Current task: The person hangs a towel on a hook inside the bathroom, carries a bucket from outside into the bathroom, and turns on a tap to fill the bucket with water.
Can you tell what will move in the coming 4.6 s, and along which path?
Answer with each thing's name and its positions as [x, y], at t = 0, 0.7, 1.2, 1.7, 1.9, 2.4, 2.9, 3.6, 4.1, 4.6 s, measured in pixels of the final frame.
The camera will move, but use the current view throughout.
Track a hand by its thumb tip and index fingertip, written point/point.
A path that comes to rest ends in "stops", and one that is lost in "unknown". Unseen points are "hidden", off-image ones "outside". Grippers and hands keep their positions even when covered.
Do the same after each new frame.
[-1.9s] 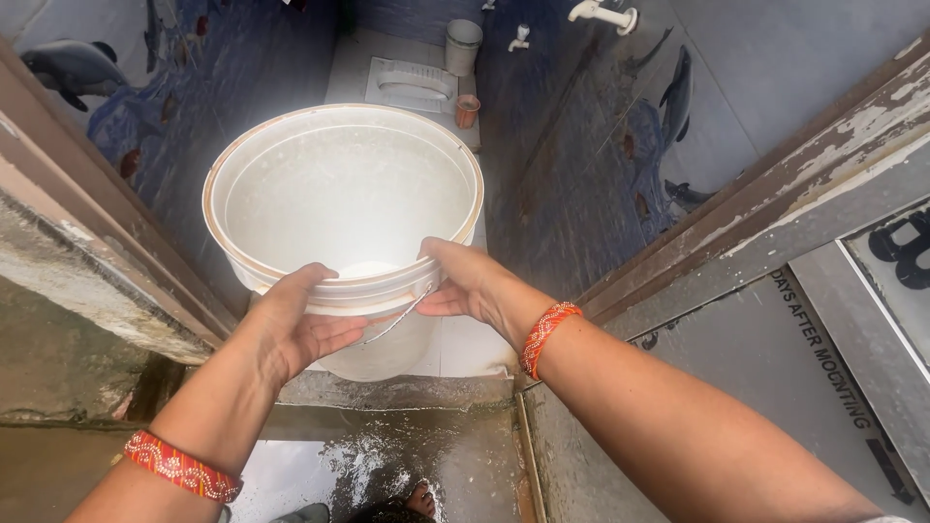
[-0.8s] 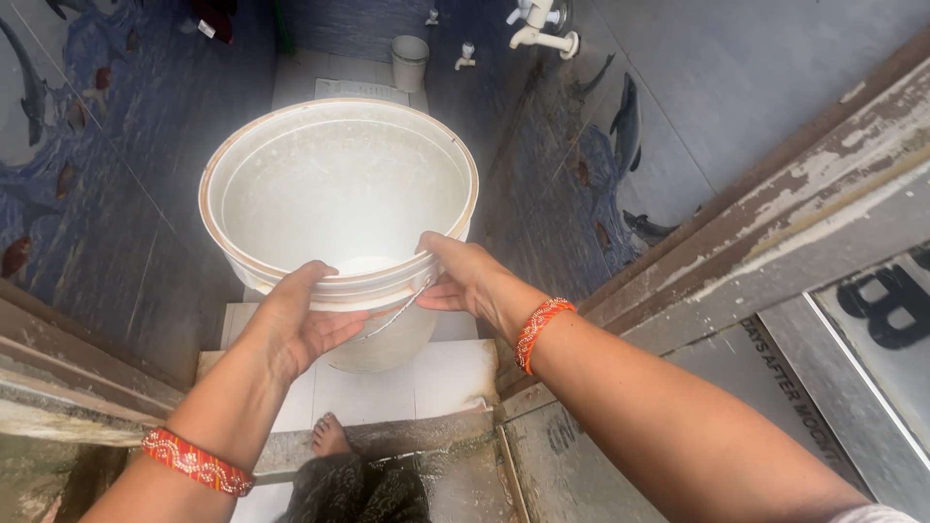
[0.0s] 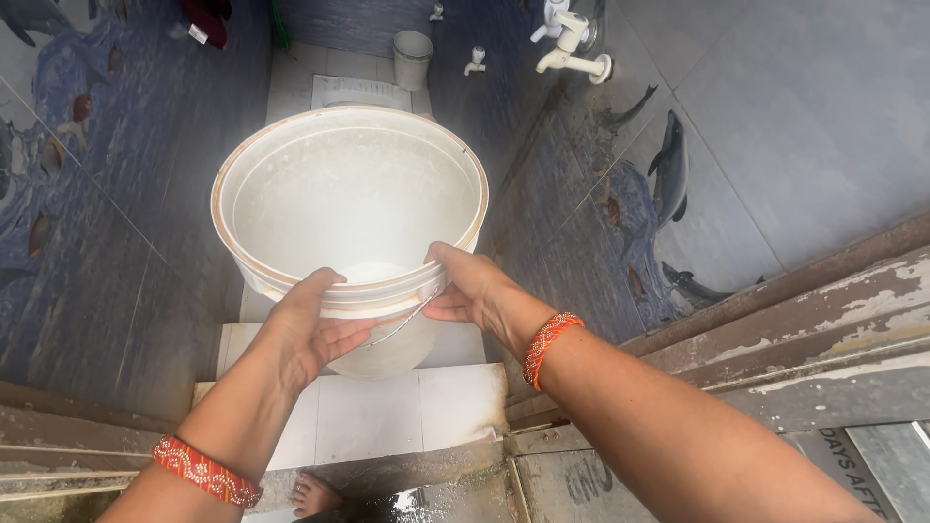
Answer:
large white plastic bucket: [352, 230] [344, 216] [338, 205] [337, 204] [334, 197] [335, 202] [326, 190] [324, 186] [318, 183] [299, 100]
left hand: [338, 275]/[345, 288] [329, 253]/[339, 269] [324, 239]/[332, 256] [325, 241]/[332, 256] [322, 234]/[330, 249] [322, 233]/[328, 250] [322, 224]/[331, 244] [318, 214]/[324, 236] [312, 207]/[321, 225] [291, 138]/[282, 172]
right hand: [427, 256]/[427, 269] [414, 233]/[413, 249] [408, 220]/[406, 235] [407, 216]/[406, 234] [404, 209]/[404, 228] [403, 208]/[403, 226] [383, 211]/[386, 236] [383, 198]/[384, 226] [374, 188]/[375, 214] [368, 136]/[371, 157]

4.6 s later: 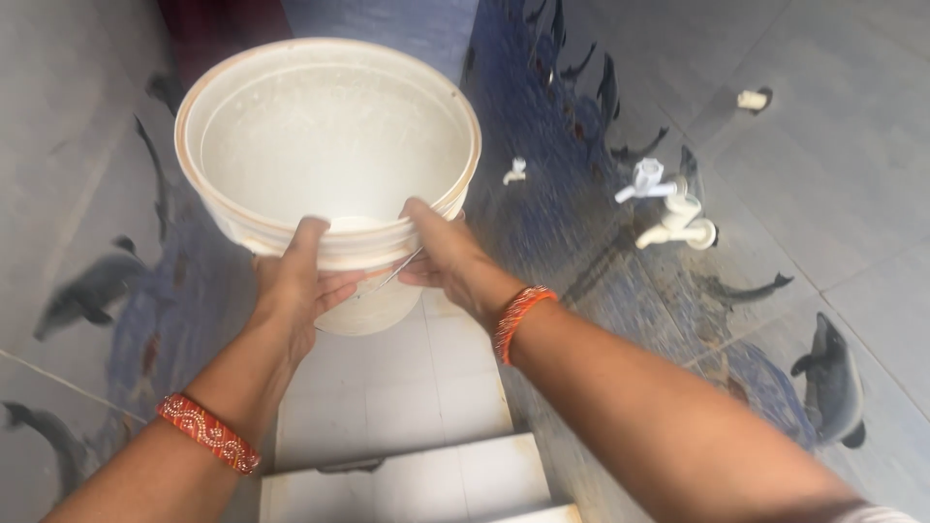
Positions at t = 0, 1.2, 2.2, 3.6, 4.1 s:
large white plastic bucket: [330, 174] [311, 112] [328, 127] [361, 128] [366, 129]
left hand: [323, 218]/[308, 248] [290, 109]/[295, 160] [310, 121]/[317, 165] [348, 125]/[350, 161] [355, 127]/[363, 161]
right hand: [404, 210]/[403, 227] [395, 99]/[396, 139] [406, 116]/[397, 153] [429, 112]/[422, 148] [426, 117]/[420, 151]

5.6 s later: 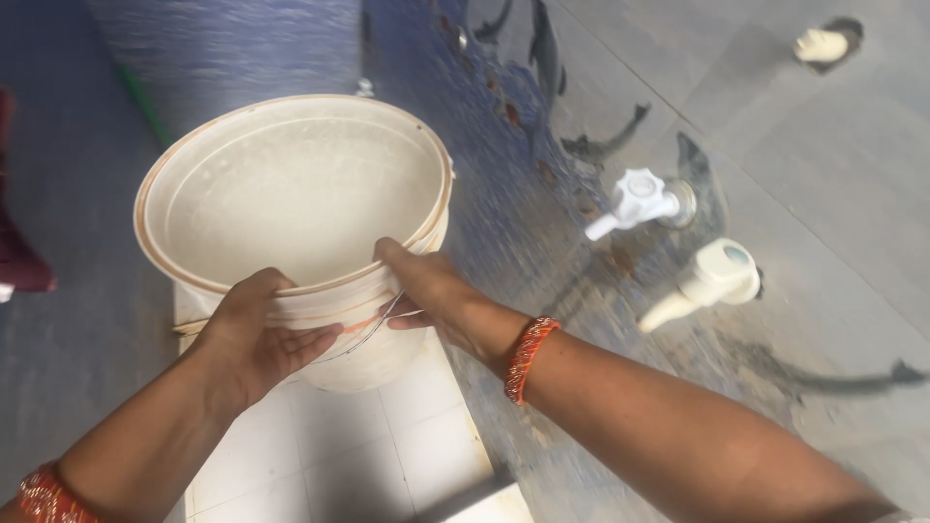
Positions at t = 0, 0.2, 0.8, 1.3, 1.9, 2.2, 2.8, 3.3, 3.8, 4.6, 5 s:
large white plastic bucket: [298, 232] [307, 248] [372, 286] [394, 275] [420, 292] [419, 292] [413, 300] [421, 330] [442, 354] [445, 368] [449, 385]
left hand: [293, 282]/[309, 291] [298, 298]/[314, 309] [354, 331]/[363, 346] [378, 321]/[382, 335] [403, 319]/[399, 337] [402, 320]/[402, 336] [391, 332]/[395, 345] [397, 366]/[391, 374] [420, 389]/[412, 393] [415, 417]/[394, 419] [417, 437]/[402, 434]
right hand: [378, 248]/[379, 272] [377, 273]/[378, 296] [433, 325]/[431, 343] [454, 313]/[449, 333] [470, 313]/[465, 332] [469, 318]/[467, 336] [457, 336]/[456, 354] [455, 383]/[448, 393] [469, 405]/[464, 416] [459, 432]/[457, 438] [459, 454]/[454, 459]

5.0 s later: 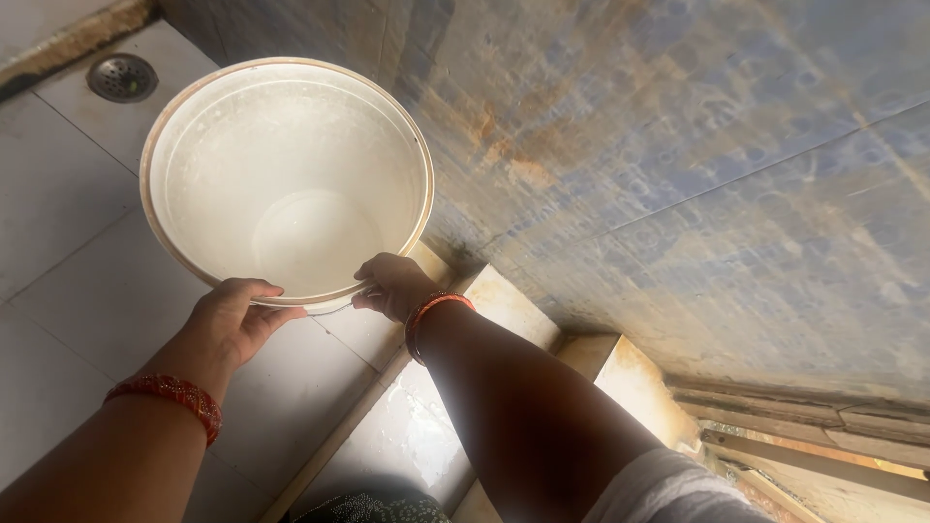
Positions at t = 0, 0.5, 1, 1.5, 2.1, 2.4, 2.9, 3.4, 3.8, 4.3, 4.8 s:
large white plastic bucket: [288, 185] [315, 186] [341, 187] [338, 187] [339, 186] [333, 202] stops
left hand: [276, 286]/[261, 287] [305, 291]/[292, 293] [309, 288]/[303, 298] [308, 293]/[299, 287] [308, 290]/[297, 294] [323, 290]/[305, 291] [320, 304]/[326, 300] [268, 282]/[286, 286] [204, 206]/[241, 262] [121, 43]/[161, 107] [54, 8]/[120, 74]
right hand: [363, 270]/[362, 277] [386, 276]/[386, 280] [408, 301]/[407, 273] [411, 277]/[405, 285] [413, 270]/[410, 281] [443, 270]/[446, 287] [454, 256]/[450, 258] [402, 214]/[400, 220] [379, 130]/[382, 172] unknown

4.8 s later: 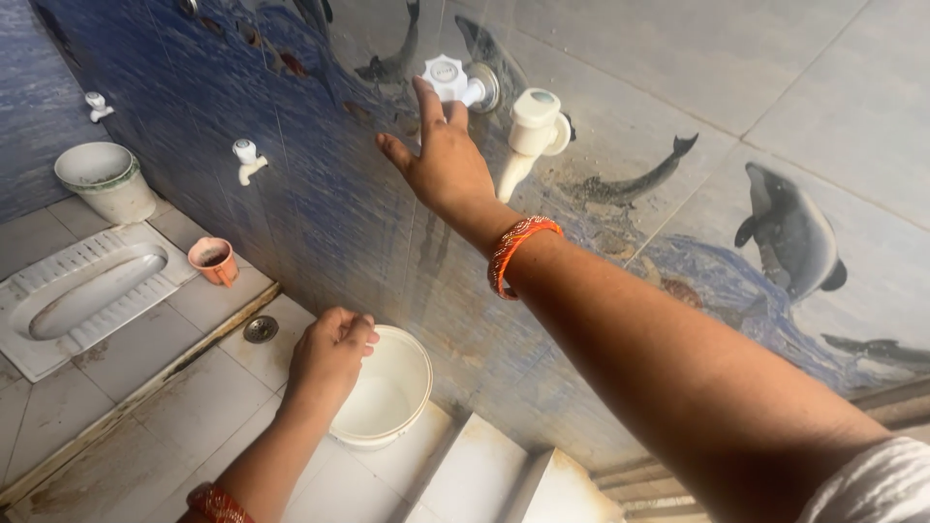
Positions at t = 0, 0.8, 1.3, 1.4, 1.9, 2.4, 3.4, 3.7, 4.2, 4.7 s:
white star-shaped tap knob: [443, 76] [413, 69] [410, 74] [409, 73] [418, 72] [422, 76] hidden hidden hidden hidden
left hand: [369, 317]/[368, 329] [365, 317]/[365, 328] [365, 321]/[367, 332] [366, 321]/[368, 332] [368, 326]/[370, 336] [354, 347]/[356, 355] [354, 391]/[365, 392] [355, 397]/[364, 397] [358, 423]/[364, 424] [365, 432]/[373, 434]
right hand: [381, 139]/[431, 75] [388, 79]/[409, 53] [389, 86]/[398, 58] [392, 88]/[399, 62] [412, 80]/[403, 72] [417, 93]/[409, 73] [397, 336]/[384, 341] [385, 352]/[374, 353] [432, 413]/[456, 417] [437, 418]/[446, 433]

